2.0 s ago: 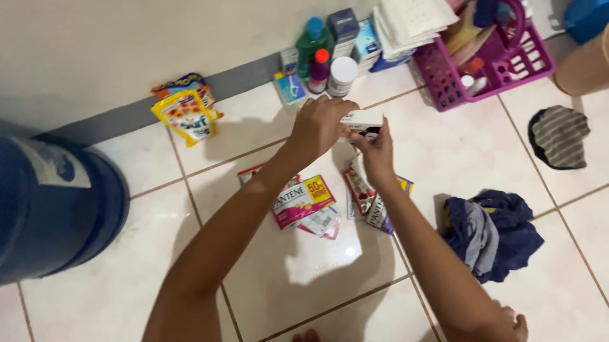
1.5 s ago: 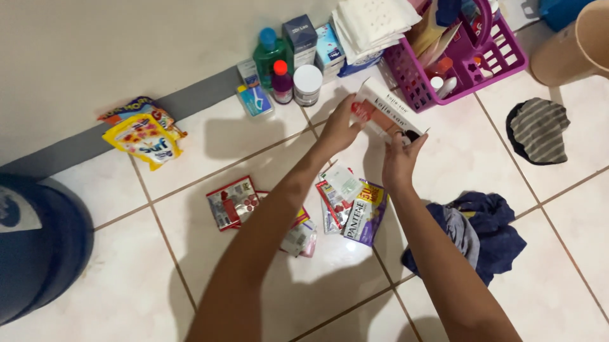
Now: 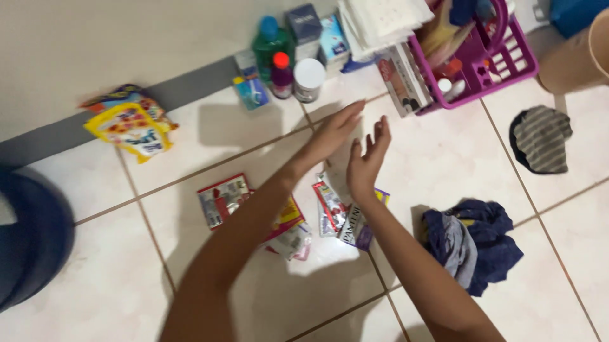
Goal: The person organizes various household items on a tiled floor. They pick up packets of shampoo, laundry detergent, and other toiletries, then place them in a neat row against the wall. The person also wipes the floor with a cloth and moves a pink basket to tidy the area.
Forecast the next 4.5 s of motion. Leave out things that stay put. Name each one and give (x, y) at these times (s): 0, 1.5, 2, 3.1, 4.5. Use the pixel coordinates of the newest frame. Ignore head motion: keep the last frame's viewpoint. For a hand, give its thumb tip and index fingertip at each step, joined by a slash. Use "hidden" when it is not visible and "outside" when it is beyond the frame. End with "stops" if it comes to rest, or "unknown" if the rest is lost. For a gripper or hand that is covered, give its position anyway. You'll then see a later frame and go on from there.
yellow and orange detergent pouches: (130, 125) (165, 116) (208, 90) stops
pink and white soap box: (293, 243) (293, 243) (293, 243) (293, 243) (317, 172)
pink Pantene sachet: (285, 218) (285, 218) (285, 218) (275, 191) (281, 156)
left hand: (361, 118)/(365, 101) (158, 128)/(152, 127) (205, 103)/(195, 103) (231, 167)/(227, 162) (302, 206)/(307, 174)
right hand: (357, 144)/(384, 118) (242, 228)/(238, 205) (240, 233)/(239, 202) (266, 221)/(259, 199) (323, 173)/(316, 174)

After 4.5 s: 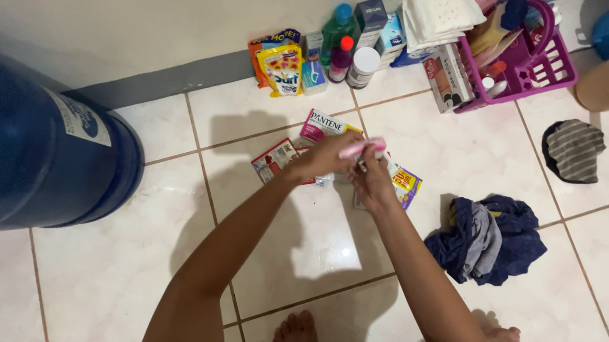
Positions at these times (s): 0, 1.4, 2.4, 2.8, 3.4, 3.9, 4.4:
pink and white soap box: (363, 149) (396, 128) (419, 147) (417, 121) (425, 125) (417, 131) (418, 113)
navy and grey cloth: (487, 239) (487, 239) (468, 163) (452, 167) (450, 161) (432, 161) (481, 198)
left hand: (354, 167)/(361, 141) (394, 124)/(399, 122) (415, 124)/(430, 122) (407, 118)/(423, 118) (419, 111)/(430, 105) (405, 112)/(429, 124) (402, 104)/(417, 101)
right hand: (374, 143)/(365, 147) (443, 186)/(464, 167) (434, 135)/(447, 124) (416, 151)/(426, 137) (440, 127)/(447, 116) (445, 129)/(447, 124) (438, 149)/(441, 139)

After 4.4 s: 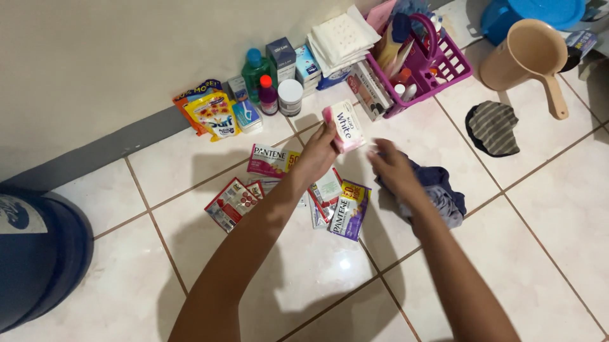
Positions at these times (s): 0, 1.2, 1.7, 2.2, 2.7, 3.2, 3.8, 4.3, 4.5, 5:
pink and white soap box: (344, 126) (352, 86) stops
small white sachet: hidden (324, 171) (324, 171) (324, 171) (320, 178) (324, 176) (338, 156) (478, 25) (475, 31) (453, 38)
left hand: (329, 122)/(342, 115) (291, 135)/(292, 123) (286, 136)/(289, 124) (275, 137)/(275, 125) (236, 148)/(238, 137) (257, 165)/(259, 153) (327, 156)/(328, 148) (392, 153)/(398, 139) (413, 137)/(419, 122) (421, 124)/(425, 99)
right hand: (368, 154)/(371, 144) (361, 96)/(363, 101) (335, 104)/(335, 95) (335, 111)/(329, 91) (320, 190)/(328, 165) (335, 182)/(329, 179) (348, 158)/(352, 152) (492, 29)/(489, 28) (485, 31)/(483, 29) (457, 34)/(457, 31)

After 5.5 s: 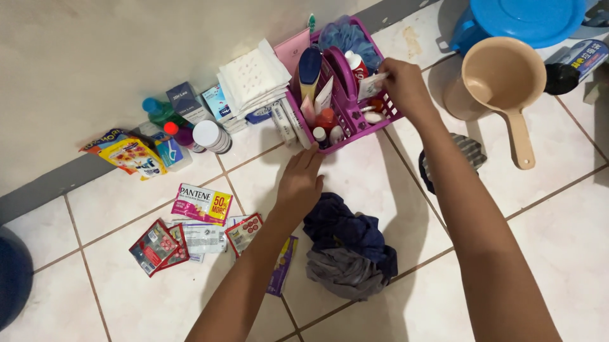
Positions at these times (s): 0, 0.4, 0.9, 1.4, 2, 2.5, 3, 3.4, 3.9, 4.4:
small white sachet: (372, 85) (370, 92) (364, 93) (363, 93) hidden hidden hidden hidden hidden hidden
red Surf sachet: (245, 235) (245, 235) (245, 235) (245, 235) (245, 235) (245, 235) (245, 235) (245, 235) (224, 211) (121, 264)
purple Pantene sachet: (282, 266) (282, 266) (282, 266) (282, 266) (282, 266) (282, 266) (268, 253) (258, 225) (260, 220) (260, 220)
left hand: (321, 178)/(323, 155) (322, 178)/(322, 155) (321, 180)/(320, 156) (320, 180)/(319, 156) (321, 185)/(319, 158) (275, 218)/(266, 192) (258, 269)/(238, 247) (227, 242)/(210, 226) (194, 244)/(170, 225) (113, 262)/(100, 223)
right hand: (380, 84)/(383, 75) (383, 85)/(377, 80) (375, 85)/(371, 83) (375, 92)/(367, 85) (366, 99)/(368, 71) (295, 208)/(278, 190) (266, 256)/(235, 240) (239, 216)/(230, 199) (231, 207)/(223, 200) (134, 237)/(122, 243)

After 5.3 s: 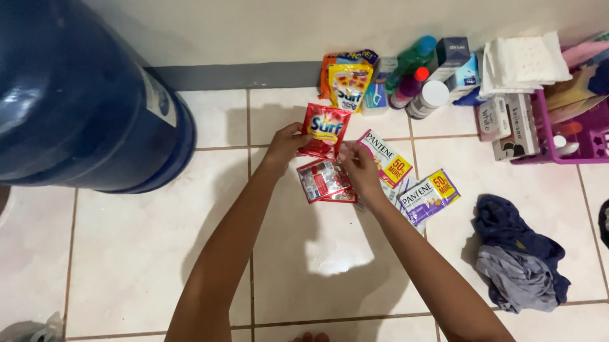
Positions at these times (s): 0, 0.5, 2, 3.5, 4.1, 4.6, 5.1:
red Surf sachet: (324, 131) (337, 131) (306, 80) (301, 82) stops
red Surf sachet: (322, 180) (322, 180) (322, 180) (319, 213) (404, 174) (346, 133) (300, 97)
left hand: (310, 136)/(312, 134) (324, 139)/(326, 136) (291, 87)/(290, 81) (325, 151)/(330, 147) (364, 172)/(372, 151) (321, 138)/(326, 134) (290, 108)/(291, 101)
right hand: (343, 156)/(347, 147) (414, 136)/(412, 135) (357, 171)/(371, 146) (328, 225)/(329, 197) (417, 176)/(413, 169) (409, 152)/(395, 157) (399, 187)/(400, 184)

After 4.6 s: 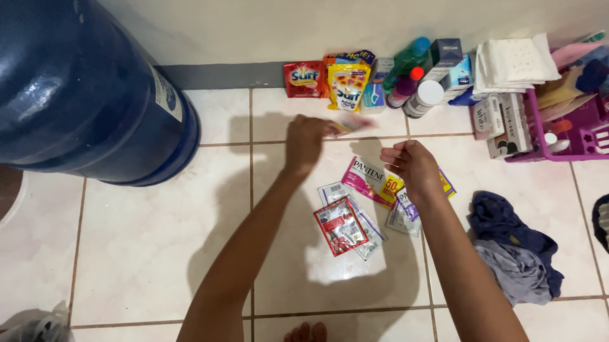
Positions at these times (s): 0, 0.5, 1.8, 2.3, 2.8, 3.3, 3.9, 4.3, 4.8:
red Surf sachet: (349, 123) (305, 90) (308, 79) (307, 78) (309, 78) (310, 81) (310, 81) (310, 81) hidden
red Surf sachet: (341, 226) (341, 226) (341, 226) (341, 226) (341, 226) (336, 224) (358, 174) (360, 170) (315, 82)
left hand: (324, 127)/(330, 124) (296, 101)/(296, 95) (299, 92)/(300, 88) (296, 90)/(291, 87) (301, 93)/(288, 85) (299, 124)/(286, 114) (324, 177)/(337, 146) (334, 167)/(343, 162) (302, 96)/(303, 96)
right hand: (409, 142)/(396, 147) (399, 177)/(400, 174) (496, 218)/(528, 197) (365, 173)/(370, 150) (355, 197)/(358, 178) (338, 226)/(352, 199) (368, 172)/(361, 172) (379, 164)/(361, 172) (366, 174)/(353, 176)

